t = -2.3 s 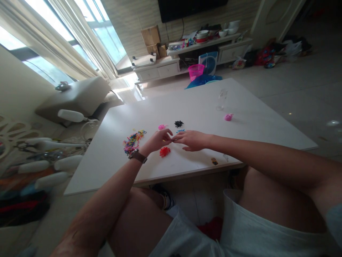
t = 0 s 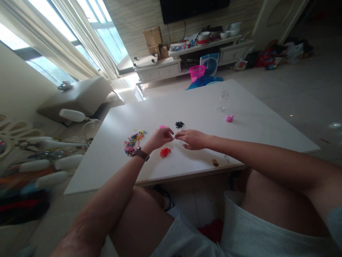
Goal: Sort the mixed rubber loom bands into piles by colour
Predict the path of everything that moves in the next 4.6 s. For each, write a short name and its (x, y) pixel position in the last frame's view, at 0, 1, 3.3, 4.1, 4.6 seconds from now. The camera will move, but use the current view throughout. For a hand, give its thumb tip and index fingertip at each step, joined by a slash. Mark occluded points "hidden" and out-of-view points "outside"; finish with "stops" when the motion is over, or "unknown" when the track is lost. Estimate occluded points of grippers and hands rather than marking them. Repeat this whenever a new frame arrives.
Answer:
pink loom band: (173, 136) (161, 129) hidden hidden hidden
left hand: (174, 140)/(174, 137) (162, 133)/(162, 130) (138, 149)/(137, 148) (142, 144)/(138, 144) unknown
right hand: (184, 145)/(175, 142) (187, 139)/(182, 136) (198, 150)/(191, 133) stops

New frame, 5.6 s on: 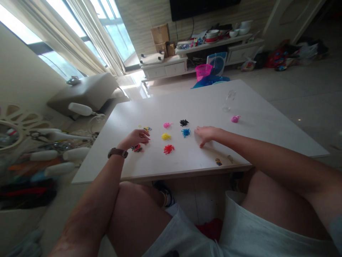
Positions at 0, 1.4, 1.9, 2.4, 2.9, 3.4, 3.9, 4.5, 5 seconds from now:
black loom band: hidden (171, 133) (178, 135) (189, 122) hidden hidden hidden hidden hidden
pink loom band: hidden hidden hidden hidden hidden (184, 137) (189, 135) (184, 137) (168, 124)
red loom band: hidden hidden hidden hidden hidden (183, 137) (172, 143) hidden hidden
left hand: (151, 141)/(149, 137) (171, 132)/(169, 130) (179, 131)/(176, 130) (176, 130)/(172, 128) (176, 131)/(173, 129) (188, 137)/(184, 133) (172, 144)/(172, 142) (179, 140)/(180, 137) (168, 126)/(168, 125)
right hand: (200, 148)/(195, 135) (180, 146)/(173, 138) (182, 138)/(178, 137) (190, 122)/(188, 121) (188, 121)/(187, 122) (184, 137)/(186, 136) (193, 134)/(191, 136) (192, 140)/(185, 139) (193, 137)/(183, 135)

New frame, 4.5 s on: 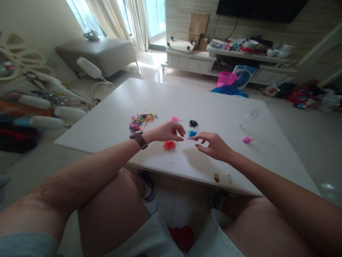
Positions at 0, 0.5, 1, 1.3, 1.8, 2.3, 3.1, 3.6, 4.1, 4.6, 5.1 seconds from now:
pink loom band: (189, 139) (176, 119) hidden hidden hidden hidden hidden hidden hidden hidden hidden
left hand: (183, 140)/(184, 137) (175, 121)/(176, 121) (172, 119)/(172, 117) (164, 114)/(164, 113) (150, 120)/(150, 118) (152, 122)/(153, 121) (154, 122)/(155, 122) (153, 119)/(154, 118) (155, 119)/(157, 118) (156, 120)/(158, 120) (185, 129)/(183, 130)
right hand: (197, 145)/(190, 141) (198, 143)/(189, 137) (198, 145)/(191, 142) (197, 146)/(191, 143) (198, 155)/(192, 153) (196, 155)/(191, 153) (196, 156)/(191, 155) (197, 156)/(192, 155) (197, 157)/(191, 155) (197, 156)/(192, 155) (197, 140)/(194, 140)

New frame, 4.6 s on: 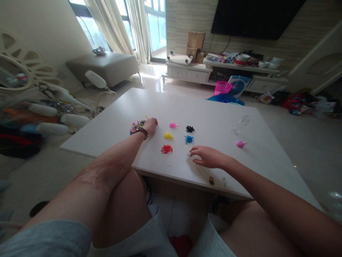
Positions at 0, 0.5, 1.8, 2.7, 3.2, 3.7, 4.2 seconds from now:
black loom band: hidden (183, 132) (191, 140) (189, 144) (195, 130) hidden hidden
left hand: (155, 127)/(157, 126) (183, 135)/(180, 135) (190, 144)/(191, 142) (189, 145)/(188, 144) (180, 140)/(179, 139) (181, 141)/(181, 138) (187, 144)/(187, 140)
right hand: (194, 161)/(189, 159) (193, 145)/(191, 145) (191, 140)/(193, 140) (190, 147)/(188, 149) (195, 134)/(194, 131) (193, 136)/(191, 134) (191, 148)/(184, 144)

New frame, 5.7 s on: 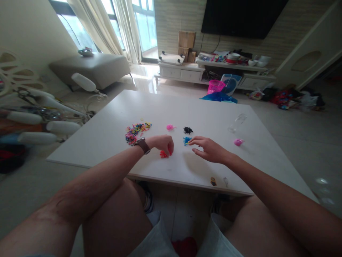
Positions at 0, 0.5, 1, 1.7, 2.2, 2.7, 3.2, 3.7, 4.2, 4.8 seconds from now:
yellow loom band: (188, 143) (183, 144) (170, 134) hidden hidden hidden hidden hidden hidden hidden
left hand: (169, 155)/(172, 154) (183, 147)/(183, 145) (171, 136)/(172, 136) (160, 132)/(161, 133) (140, 130)/(138, 130) (137, 134)/(137, 133) (138, 134)/(136, 133) (139, 134)/(138, 133) (138, 134)/(138, 133) (145, 132)/(144, 129)
right hand: (193, 150)/(187, 148) (191, 153)/(183, 148) (192, 151)/(184, 146) (193, 152)/(187, 150) (193, 152)/(187, 151) (193, 153)/(189, 153) (193, 154)/(189, 154) stops

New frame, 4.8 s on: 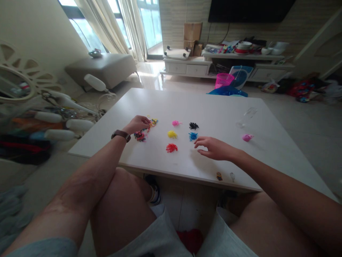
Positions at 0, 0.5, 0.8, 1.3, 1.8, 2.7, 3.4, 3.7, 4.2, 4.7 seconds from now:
blue loom band: hidden hidden (185, 140) (186, 144) (187, 144) (191, 137) hidden hidden hidden hidden
left hand: (152, 128)/(151, 125) (172, 136)/(172, 132) (184, 142)/(184, 138) (185, 144)/(186, 141) (185, 144)/(186, 141) (183, 143)/(184, 140) (182, 141)/(182, 138) stops
right hand: (199, 151)/(194, 151) (197, 153)/(190, 149) (195, 154)/(185, 146) (193, 156)/(183, 147) (193, 156)/(185, 148) (195, 147)/(191, 143) unknown

